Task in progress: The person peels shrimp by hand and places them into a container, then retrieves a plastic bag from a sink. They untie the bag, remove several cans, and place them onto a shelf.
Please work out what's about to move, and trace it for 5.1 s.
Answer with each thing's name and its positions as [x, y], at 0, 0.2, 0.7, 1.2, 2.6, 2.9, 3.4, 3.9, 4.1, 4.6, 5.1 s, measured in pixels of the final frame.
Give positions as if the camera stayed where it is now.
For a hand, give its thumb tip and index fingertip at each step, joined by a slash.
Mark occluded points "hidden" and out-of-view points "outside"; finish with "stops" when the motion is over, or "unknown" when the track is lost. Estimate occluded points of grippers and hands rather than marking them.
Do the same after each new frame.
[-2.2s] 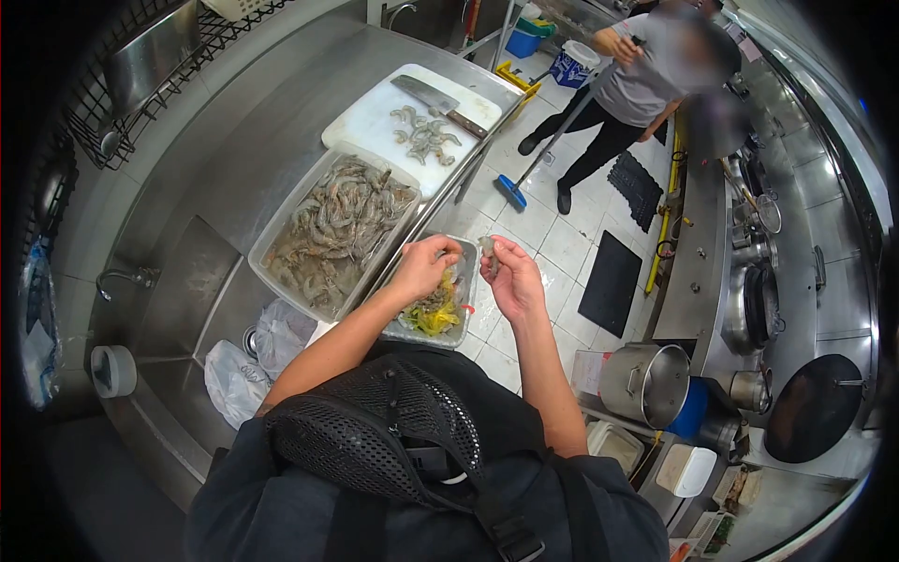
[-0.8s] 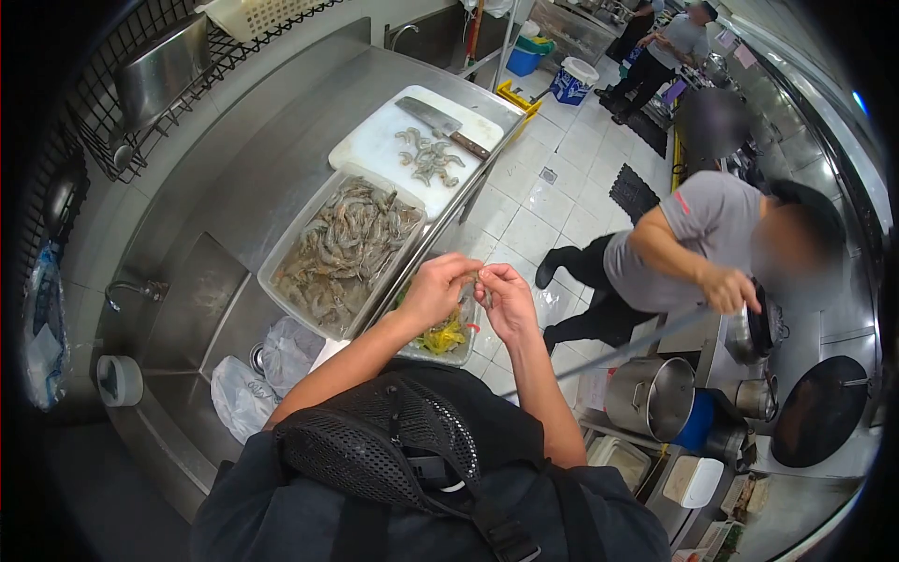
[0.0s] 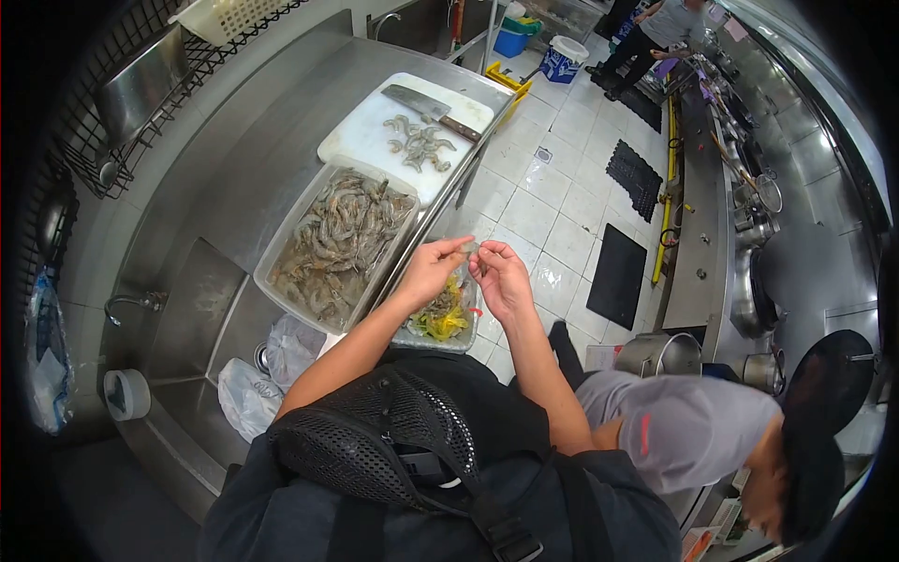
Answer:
raw grey shrimp: [472, 250] [470, 245] [473, 250] [470, 258] [454, 253] [479, 254] [488, 249] [467, 264] [464, 264] [477, 254] [485, 254]
left hand: [463, 258]/[471, 242] [464, 250]/[469, 238] [460, 253]/[463, 259] [454, 259]/[451, 247] [449, 266]/[446, 256] [476, 256]/[476, 249] [480, 252]/[480, 238] [464, 262]/[473, 258] [460, 260]/[469, 257] [459, 263]/[464, 247] [461, 272]/[461, 274]
right hand: [483, 249]/[486, 245] [472, 251]/[473, 244] [481, 255]/[486, 249] [483, 264]/[490, 261] [465, 256]/[465, 249] [486, 255]/[488, 250] [498, 251]/[501, 244] [474, 264]/[474, 261] [472, 266]/[473, 260] [479, 261]/[483, 244] [494, 246]/[504, 238]

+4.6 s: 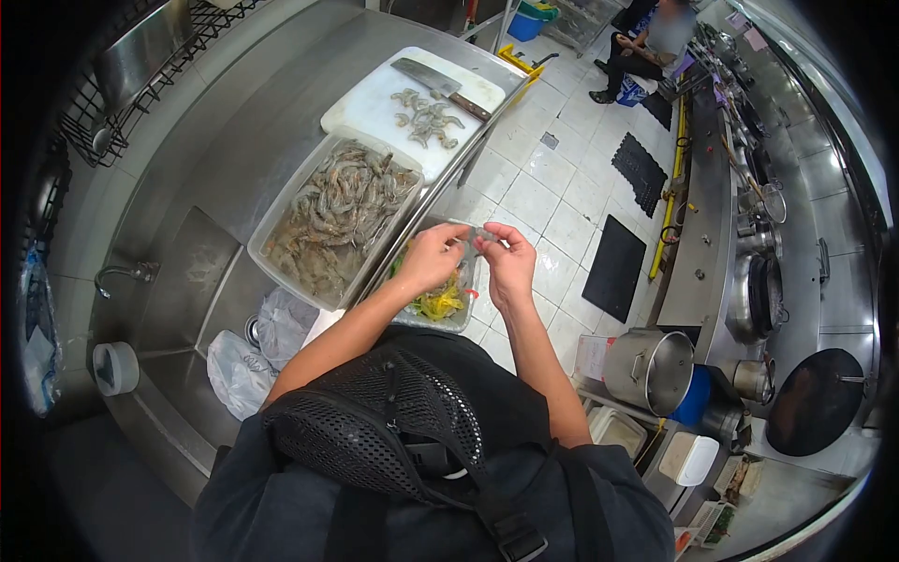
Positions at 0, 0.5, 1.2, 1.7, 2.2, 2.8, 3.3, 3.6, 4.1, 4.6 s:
raw grey shrimp: [482, 236] [489, 236] [466, 247] [435, 234] [449, 222] [483, 242] [473, 236] [467, 238] [474, 238] [472, 257]
left hand: [463, 244]/[468, 227] [464, 253]/[463, 255] [338, 249]/[339, 243] [352, 224]/[351, 229] [447, 224]/[447, 221] [472, 235]/[468, 239] [476, 239]/[479, 226] [467, 237]/[471, 227] [465, 234]/[470, 226] [445, 230]/[452, 223]
right hand: [483, 243]/[488, 226] [500, 229]/[510, 222] [468, 232]/[474, 227] [419, 235]/[418, 222] [460, 228]/[456, 211] [488, 232]/[483, 223] [485, 233]/[484, 227] [474, 232]/[473, 230] [483, 231]/[486, 229] [474, 247]/[476, 243]

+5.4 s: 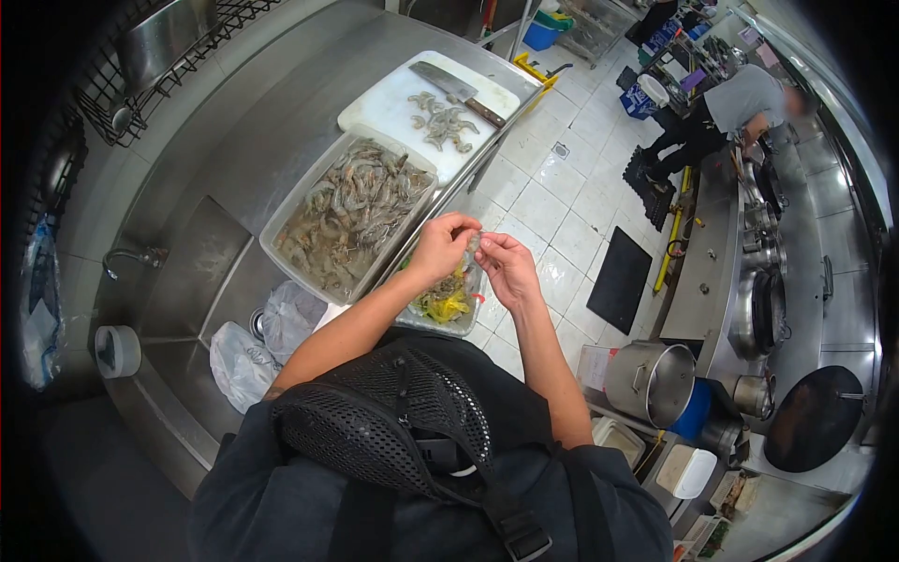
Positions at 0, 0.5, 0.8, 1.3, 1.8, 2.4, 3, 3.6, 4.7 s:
raw grey shrimp: [475, 243] [479, 238] [476, 235] [479, 235] [483, 295] [462, 237] [486, 236] [510, 234] [495, 238]
left hand: [472, 233]/[477, 228] [476, 235]/[484, 225] [466, 232]/[470, 222] [463, 240]/[461, 246] [398, 209]/[400, 201] [387, 198]/[375, 194] [481, 231]/[491, 217] [471, 240]/[471, 236] [476, 247]/[489, 239]
right hand: [485, 240]/[485, 237] [488, 235]/[487, 229] [475, 241]/[476, 233] [490, 240]/[495, 233] [488, 279]/[488, 273] [448, 239]/[449, 229] [500, 232]/[500, 224] [510, 234]/[513, 224] [490, 241]/[491, 241]

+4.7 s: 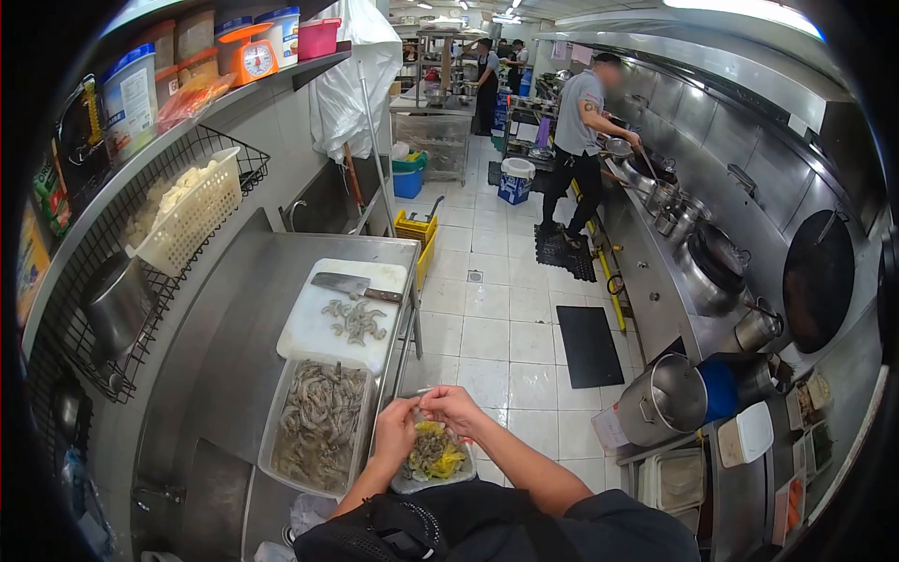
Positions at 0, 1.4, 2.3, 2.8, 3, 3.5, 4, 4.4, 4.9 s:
raw grey shrimp: [423, 398] [410, 421] [426, 398] [401, 410] [373, 411] hidden hidden hidden hidden
left hand: [411, 411]/[417, 401] [375, 460]/[371, 448] [398, 422]/[397, 418] [280, 455]/[273, 446] [243, 493]/[236, 489] [288, 493]/[278, 488] [278, 486]/[277, 484] [267, 502]/[271, 502] [248, 559]/[249, 546]
right hand: [422, 401]/[424, 401] [413, 415]/[412, 409] [430, 400]/[430, 388] [401, 408]/[405, 399] [373, 408]/[377, 400] [326, 423]/[326, 416] [331, 427]/[331, 420] [319, 429]/[318, 422] [340, 425]/[338, 419]

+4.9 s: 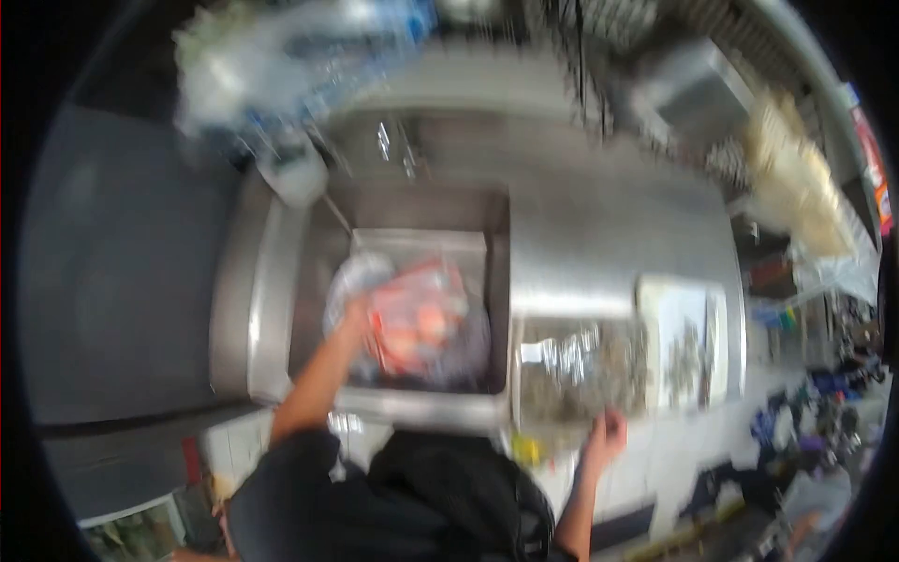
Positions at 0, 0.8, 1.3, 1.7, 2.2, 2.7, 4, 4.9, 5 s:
red and white striped plastic bag: [414, 315] [420, 336] [403, 337] [369, 316] [365, 302] [590, 221] [644, 256] stops
wooden-handled kitchen knife: [709, 347] [709, 347] [709, 347] [709, 347] [709, 347] [709, 347] [709, 347] [716, 320] [677, 279]
left hand: [376, 289]/[394, 287] [419, 327]/[428, 327] [379, 311]/[391, 305] [315, 328]/[324, 323] [303, 294]/[321, 286] [501, 226]/[511, 221] [613, 235]/[623, 237] [642, 203]/[641, 199] [647, 201]/[646, 198]
right hand: [600, 416]/[605, 410] [586, 464]/[590, 459] [460, 357]/[475, 349] [400, 312]/[404, 305] [416, 269]/[420, 264] [600, 190]/[601, 180] [672, 261]/[678, 251] [719, 331]/[714, 333] [685, 305]/[676, 309]

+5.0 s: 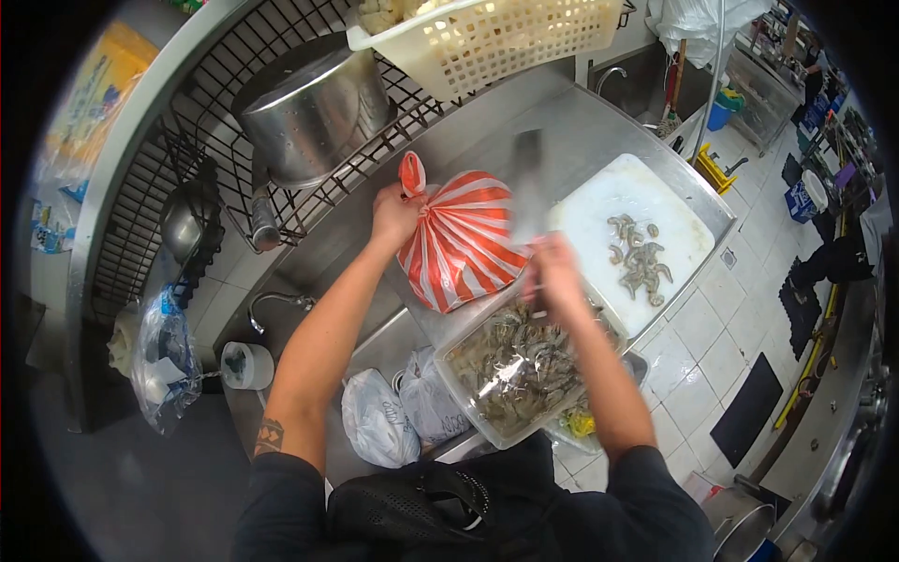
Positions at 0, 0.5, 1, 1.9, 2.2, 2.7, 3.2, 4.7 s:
red and white striped plastic bag: [462, 240] [467, 241] [465, 237] [456, 236] [442, 238] [448, 243] stops
wooden-handled kitchen knife: [530, 214] [394, 376] [661, 196] [655, 211] stops
red can: hidden hidden hidden [423, 224] [423, 223] [453, 193] [540, 265] hidden
green and white can: hidden hidden hidden hidden hidden [401, 250] [308, 321] [54, 283]
left hand: [424, 196]/[424, 193] [412, 173]/[406, 169] [414, 228]/[412, 218] [372, 222]/[368, 207] [396, 241]/[388, 222] [400, 252]/[396, 226] [322, 346]/[289, 305] [58, 302]/[47, 288]
right hand: [535, 240]/[535, 249] [403, 404]/[407, 406] [663, 222]/[670, 207] [544, 221]/[534, 221] [417, 211]/[416, 191] [421, 195]/[455, 155] [551, 269]/[537, 265] [159, 277]/[144, 284]

